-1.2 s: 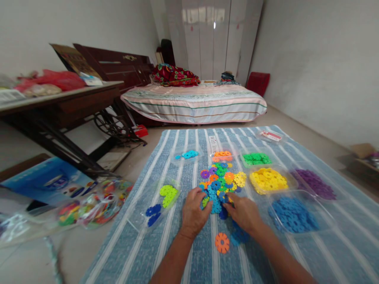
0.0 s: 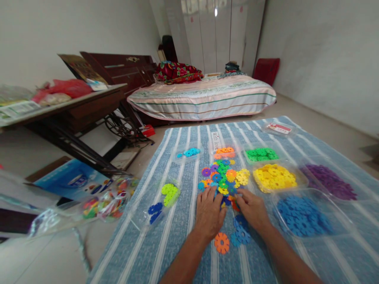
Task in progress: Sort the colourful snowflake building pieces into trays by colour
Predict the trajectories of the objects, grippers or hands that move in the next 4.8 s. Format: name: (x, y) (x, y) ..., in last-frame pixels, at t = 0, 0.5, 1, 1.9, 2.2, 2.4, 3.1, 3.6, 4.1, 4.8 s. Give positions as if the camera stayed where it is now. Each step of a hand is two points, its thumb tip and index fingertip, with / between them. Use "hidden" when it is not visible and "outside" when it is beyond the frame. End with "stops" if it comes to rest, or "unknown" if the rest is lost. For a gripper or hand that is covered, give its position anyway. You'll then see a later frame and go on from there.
small dark blue snowflake piece: hidden hidden hidden (211, 216) (192, 208) (179, 203) (142, 215) stops
left hand: (224, 209)/(223, 199) (208, 205)/(211, 196) (221, 221)/(223, 216) (208, 218)/(209, 220) (201, 217)/(205, 220) (175, 208)/(178, 210) (178, 202)/(181, 204) (207, 204)/(208, 203) (205, 204)/(208, 203) (149, 207)/(152, 207)

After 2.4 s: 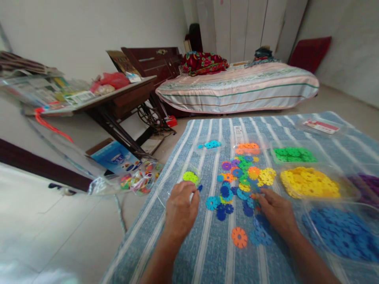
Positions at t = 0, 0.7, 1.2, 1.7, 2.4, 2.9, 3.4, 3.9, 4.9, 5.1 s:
small dark blue snowflake piece: (200, 188) (167, 192) stops
dark blue snowflake piece: (221, 215) (221, 215) (221, 215) (221, 215) (221, 215) (223, 212) (222, 217) (180, 190) hidden hidden
left hand: (196, 192)/(198, 194) (199, 187)/(200, 189) (225, 194)/(226, 194) (224, 194)/(226, 193) (173, 187)/(175, 187) (221, 215)/(221, 214) (220, 220)/(220, 221) (178, 189)/(178, 194) (208, 208)/(212, 199) (210, 208)/(215, 201)

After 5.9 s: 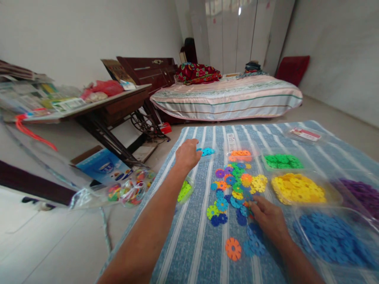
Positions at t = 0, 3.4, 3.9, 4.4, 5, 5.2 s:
left hand: (200, 153)/(201, 148) (217, 205)/(215, 205) unknown
right hand: (251, 202)/(248, 201) (253, 190)/(248, 189) (253, 190)/(249, 190) (252, 191)/(249, 190) (251, 196)/(249, 197) (251, 197)/(249, 199)

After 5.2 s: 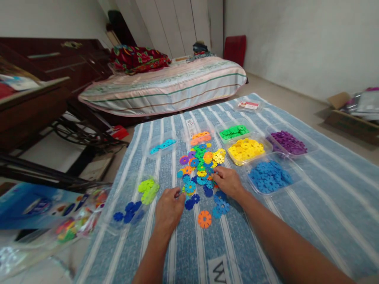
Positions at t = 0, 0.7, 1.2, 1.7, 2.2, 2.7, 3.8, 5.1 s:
light blue snowflake piece: (190, 187) (192, 190) (188, 189) (149, 144) hidden hidden hidden hidden
lime green snowflake piece: (187, 188) (187, 188) (187, 188) (187, 188) (186, 191) (187, 192) (140, 190) (142, 190)
left hand: (183, 193)/(182, 192) (191, 192)/(189, 189) (187, 189)/(187, 191) (153, 143)/(152, 141) (182, 196)/(186, 193) (188, 199)/(186, 195) (134, 187)/(137, 186) (195, 207)/(196, 204)

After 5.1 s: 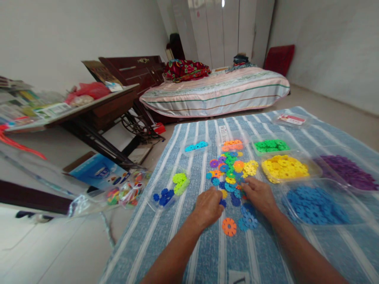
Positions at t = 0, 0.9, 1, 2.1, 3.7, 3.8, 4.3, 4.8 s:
pair of dark blue snowflake pieces: (223, 204) (166, 187) hidden hidden hidden hidden hidden hidden
left hand: (220, 207)/(222, 205) (168, 183)/(168, 186) (181, 183)/(182, 186) (240, 179)/(237, 179) (269, 192)/(271, 192) (255, 204)/(254, 204) (246, 219)/(245, 217) (270, 192)/(272, 193)
right hand: (243, 184)/(242, 187) (243, 183)/(241, 187) (243, 183)/(242, 187) (249, 176)/(246, 182) (251, 176)/(249, 181) (250, 174)/(248, 180) (249, 175)/(247, 180) (248, 178)/(249, 183)

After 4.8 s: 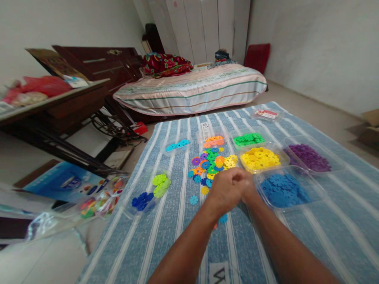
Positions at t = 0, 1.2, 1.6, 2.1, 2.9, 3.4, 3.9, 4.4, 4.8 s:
small teal snowflake piece: (223, 219) hidden (225, 219) (191, 200) (195, 203) (175, 147) hidden hidden hidden
small light blue snowflake piece: (194, 200) (194, 200) (194, 200) (194, 200) (194, 203) (175, 146) hidden hidden hidden
left hand: (245, 186)/(247, 186) (239, 194)/(240, 195) (222, 225)/(224, 221) (190, 205)/(193, 201) (194, 207)/(197, 203) (175, 151)/(175, 147) (204, 185)/(204, 186) (209, 188)/(208, 185) (202, 185)/(201, 186)

